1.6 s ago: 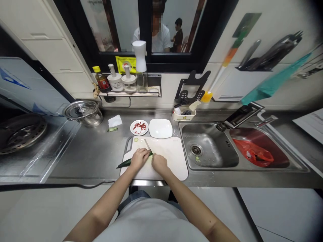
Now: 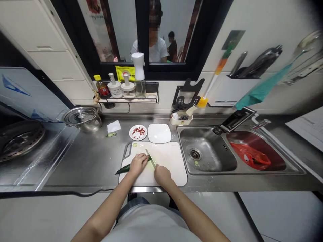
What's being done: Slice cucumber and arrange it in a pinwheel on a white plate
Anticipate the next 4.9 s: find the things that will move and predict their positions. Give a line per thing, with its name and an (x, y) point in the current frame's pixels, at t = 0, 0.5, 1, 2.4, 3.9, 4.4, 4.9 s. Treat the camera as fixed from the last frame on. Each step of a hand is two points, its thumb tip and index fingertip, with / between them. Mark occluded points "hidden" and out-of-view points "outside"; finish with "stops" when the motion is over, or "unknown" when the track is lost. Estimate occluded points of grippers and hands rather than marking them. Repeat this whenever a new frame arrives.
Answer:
kitchen knife with black handle: (154, 165) (157, 170) (158, 171) (168, 162) (170, 164) (169, 163) (168, 159)
thin cucumber slice: hidden hidden hidden (156, 154) (136, 145) stops
left hand: (147, 158)/(149, 158) (148, 158)/(149, 158) (147, 158)/(149, 157) (156, 155)/(155, 151) (136, 144)/(136, 144) (135, 144)/(136, 144) (137, 151)/(138, 150)
right hand: (158, 169)/(156, 169) (161, 175)/(159, 174) (162, 174)/(161, 174) (172, 165)/(169, 157) (174, 168)/(172, 162) (173, 167)/(171, 162) (170, 163)/(169, 160)

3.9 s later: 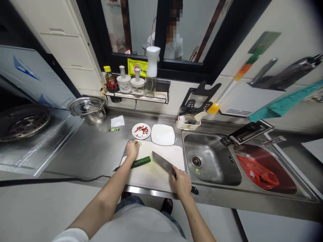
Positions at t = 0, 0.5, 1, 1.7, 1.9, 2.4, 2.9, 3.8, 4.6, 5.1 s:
kitchen knife with black handle: (171, 169) (170, 167) (169, 163) (158, 164) (156, 165) (155, 164) (157, 172) (155, 168) (154, 167) (153, 166)
left hand: (138, 143)/(138, 143) (137, 142)/(137, 142) (139, 150)/(139, 149) (148, 159)/(149, 158) stops
right hand: (174, 174)/(173, 167) (173, 172)/(172, 167) (171, 168)/(170, 165) (159, 168)/(159, 169) (158, 168)/(157, 169) (157, 169)/(156, 169) (160, 176)/(158, 176) (158, 173)/(157, 173) (157, 172)/(155, 171) (156, 171)/(154, 170)

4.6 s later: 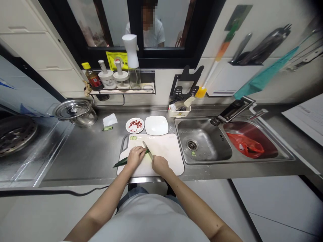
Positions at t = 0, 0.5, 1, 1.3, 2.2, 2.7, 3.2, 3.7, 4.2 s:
kitchen knife with black handle: (152, 157) (151, 155) (150, 154) (153, 160) (149, 152) (155, 161) (151, 155) (151, 154) (156, 163)
right hand: (155, 160)/(153, 160) (154, 159)/(152, 159) (153, 158)/(152, 157) (157, 164)/(155, 164) (152, 156)/(151, 155) (157, 165)/(157, 165) (155, 159)/(154, 159) (153, 157)/(153, 157) (160, 165)/(159, 167)

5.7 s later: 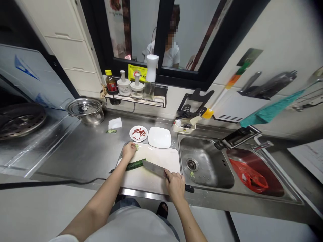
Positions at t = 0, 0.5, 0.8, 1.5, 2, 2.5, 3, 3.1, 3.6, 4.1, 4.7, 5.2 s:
kitchen knife with black handle: (163, 173) (163, 172) (164, 170) (152, 166) (151, 166) (151, 171) (151, 171) (151, 170) stops
left hand: (135, 148)/(135, 146) (136, 145)/(137, 145) (136, 148)/(136, 148) (145, 161)/(146, 160) stops
right hand: (168, 177)/(165, 170) (168, 177)/(165, 170) (168, 174)/(166, 172) (155, 170)/(154, 171) (154, 170)/(153, 171) (155, 177)/(153, 176) (155, 177)/(153, 176) (155, 175)/(153, 175) (153, 172)/(151, 171) (154, 174)/(152, 173) stops

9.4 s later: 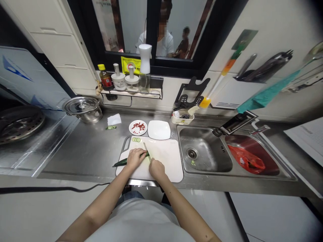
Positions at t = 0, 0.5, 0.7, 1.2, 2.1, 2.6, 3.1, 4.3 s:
kitchen knife with black handle: (150, 158) (153, 165) (151, 162) (150, 158) (156, 172) (164, 164) (167, 163) (167, 162)
thin cucumber slice: hidden hidden hidden hidden hidden hidden (155, 154) (141, 138)
left hand: (146, 153)/(147, 153) (146, 153)/(147, 153) (146, 153)/(147, 153) (146, 153)/(147, 153) (146, 154)/(147, 153) (144, 149)/(145, 148) (153, 153)/(152, 148) (140, 140)/(142, 136)
right hand: (154, 163)/(152, 163) (156, 171)/(155, 170) (155, 168)/(153, 167) (153, 163)/(152, 162) (161, 177)/(158, 176) (168, 169)/(166, 166) (170, 167)/(167, 158) (172, 169)/(169, 159)

